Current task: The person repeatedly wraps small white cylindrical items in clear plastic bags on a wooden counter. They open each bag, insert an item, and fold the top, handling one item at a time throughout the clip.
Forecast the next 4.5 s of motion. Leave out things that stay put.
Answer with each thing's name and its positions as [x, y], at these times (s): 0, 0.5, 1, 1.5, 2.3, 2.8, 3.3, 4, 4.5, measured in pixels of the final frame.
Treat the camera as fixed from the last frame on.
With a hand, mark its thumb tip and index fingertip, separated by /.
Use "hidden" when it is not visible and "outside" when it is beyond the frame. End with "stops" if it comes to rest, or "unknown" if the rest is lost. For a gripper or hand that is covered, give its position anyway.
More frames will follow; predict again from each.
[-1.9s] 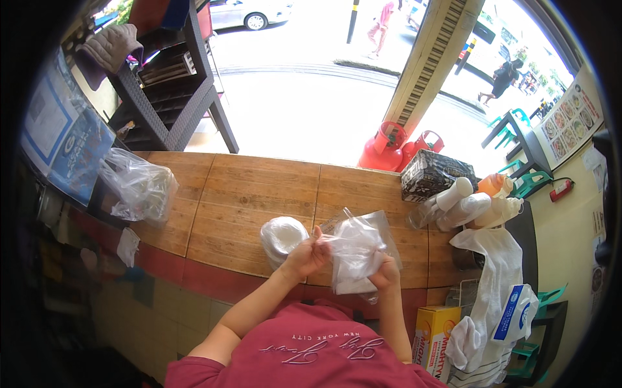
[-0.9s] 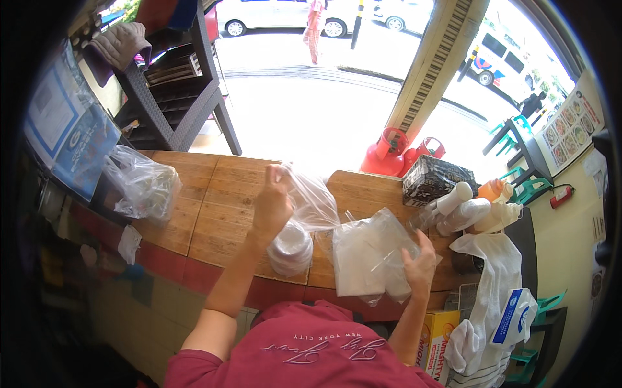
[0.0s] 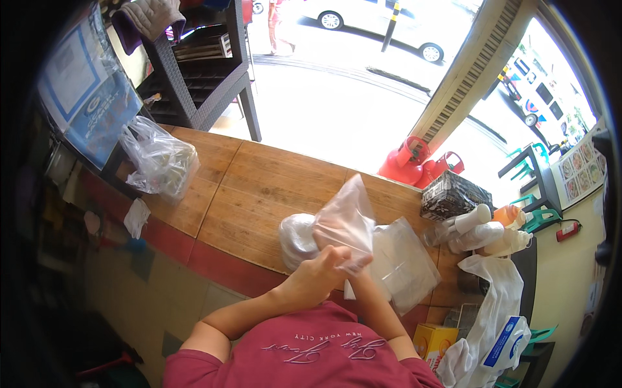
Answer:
clear plastic bag: [345, 221] [308, 229] stops
clear plastic bag: [405, 266] [405, 266] [405, 266] [405, 266] [405, 266] [400, 263] [371, 253] [352, 239] [354, 251]
left hand: [333, 277]/[367, 255] [289, 244]/[312, 218] [283, 261]/[282, 244] [334, 265]/[331, 257] [285, 270]/[288, 264] [346, 272]/[353, 268] [370, 254]/[369, 249] [346, 231]/[349, 233] [348, 241]/[349, 242]
right hand: [318, 238]/[322, 223] [299, 241]/[304, 244] [300, 238]/[301, 238] [299, 237]/[301, 237] [366, 246]/[365, 245] [419, 286]/[419, 286] [375, 249]/[383, 251] [410, 269]/[417, 265] [361, 250]/[358, 248]

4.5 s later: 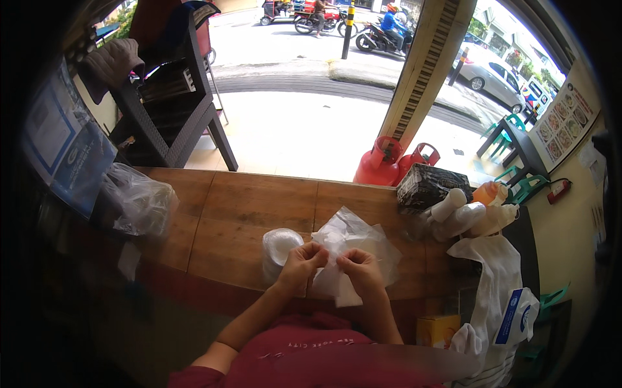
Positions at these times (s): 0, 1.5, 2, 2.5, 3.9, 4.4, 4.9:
clear plastic bag: [332, 260] [413, 240] [376, 235] [355, 251] [290, 248] [352, 257] [382, 252]
clear plastic bag: hidden [341, 257] [321, 243] [304, 235] [304, 235] [304, 235] [302, 246]
left hand: [325, 252]/[327, 252] [315, 289]/[315, 286] [315, 240]/[311, 223] [319, 246]/[328, 230] [315, 278]/[325, 258] [351, 285]/[368, 268] [301, 250]/[290, 230]
right hand: [339, 257]/[336, 256] [453, 245]/[456, 241] [416, 234]/[423, 228] [394, 249]/[396, 234] [288, 259]/[290, 252] [353, 253]/[355, 247] [361, 241]/[351, 235]

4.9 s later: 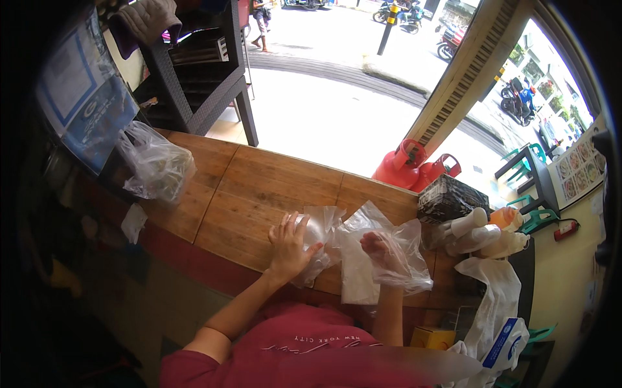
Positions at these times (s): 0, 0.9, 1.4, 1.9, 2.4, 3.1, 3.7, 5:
clear plastic bag: [397, 256] [363, 237] [334, 233] [310, 233] [305, 234] [299, 232] [299, 233] [294, 226]
clear plastic bag: [324, 238] [318, 288] stops
left hand: [319, 241]/[312, 218] [364, 289]/[363, 284] [330, 277]/[351, 256] [285, 249]/[311, 224] [290, 233]/[297, 226] [289, 215]/[284, 219] [283, 270]/[282, 259] [304, 270]/[302, 264]
right hand: [378, 242]/[369, 234] [361, 224]/[351, 219] [315, 238]/[317, 229] [294, 242]/[297, 243] [295, 239]/[296, 241] [295, 241]/[297, 243] [294, 240]/[297, 242] [288, 231]/[291, 234]

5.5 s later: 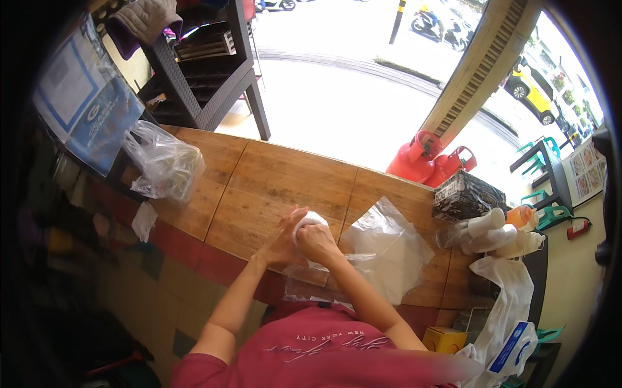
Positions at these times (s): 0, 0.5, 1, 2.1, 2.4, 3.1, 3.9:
clear plastic bag: [316, 283] [316, 283] [303, 284] [307, 293] [306, 288] [313, 282] [332, 258]
left hand: [309, 255]/[302, 212] [304, 251]/[309, 212] [301, 251]/[301, 243] [308, 253]/[306, 251] [279, 238]/[274, 237] [298, 271]/[293, 271] [288, 230]/[281, 225]
right hand: [300, 239]/[304, 239] [298, 241]/[302, 239] [326, 268]/[314, 252] [322, 270]/[319, 253] [325, 268]/[329, 264] [341, 270]/[343, 267] [370, 230]/[366, 231]

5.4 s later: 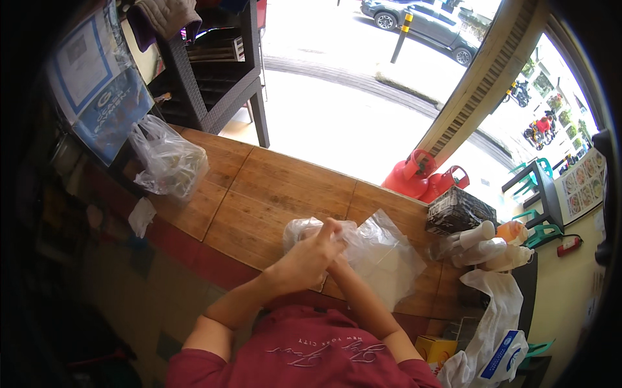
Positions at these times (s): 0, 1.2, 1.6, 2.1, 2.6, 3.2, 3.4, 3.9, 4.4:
stack of white bowls: [301, 240] [301, 240] [301, 240] [301, 240] [301, 240] [301, 240] [314, 247] stops
clear plastic bag: [326, 236] [310, 232] [309, 227] [309, 226] [308, 226] [310, 228] [318, 237] stops
left hand: [320, 260]/[348, 237] [313, 282]/[311, 272] [324, 282]/[321, 270] [304, 283]/[300, 278] [293, 270]/[294, 262] [285, 252]/[270, 220] [311, 267]/[309, 222] [307, 269]/[312, 226] [309, 258]/[309, 233]
right hand: [304, 237]/[304, 225] [301, 244]/[304, 245] [295, 238]/[296, 240] [296, 237]/[297, 239] [296, 238]/[299, 240] [298, 242]/[304, 243] [301, 251]/[307, 250] [302, 257]/[308, 255] [306, 251]/[309, 252]

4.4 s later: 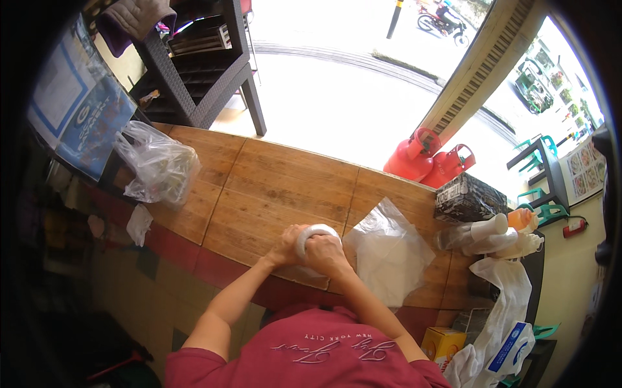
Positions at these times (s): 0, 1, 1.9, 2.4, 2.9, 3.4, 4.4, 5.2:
stack of white bowls: [317, 247] [316, 246] [333, 247] [348, 255] stops
clear plastic bag: [319, 236] [317, 235] [336, 242] [350, 248] [350, 248] [350, 248] [350, 248] hidden
clear plastic bag: hidden [391, 247] [391, 247] [390, 245] [383, 252] [346, 239] [365, 258] [341, 232]
clear plastic bag: hidden hidden hidden hidden [422, 266] [406, 271] [441, 279] [441, 279]
left hand: [313, 254]/[311, 228] [326, 262]/[304, 236] [319, 254]/[309, 238] [320, 257]/[313, 225] [378, 263]/[376, 257] [337, 234]/[347, 235] [365, 260]/[366, 257] [323, 241]/[331, 225]
right hand: [308, 249]/[312, 250] [310, 249]/[315, 249] [371, 255]/[377, 246] [414, 268]/[417, 270] [383, 258]/[384, 245] [397, 262]/[393, 251] [369, 258]/[368, 253] [378, 246]/[381, 241]

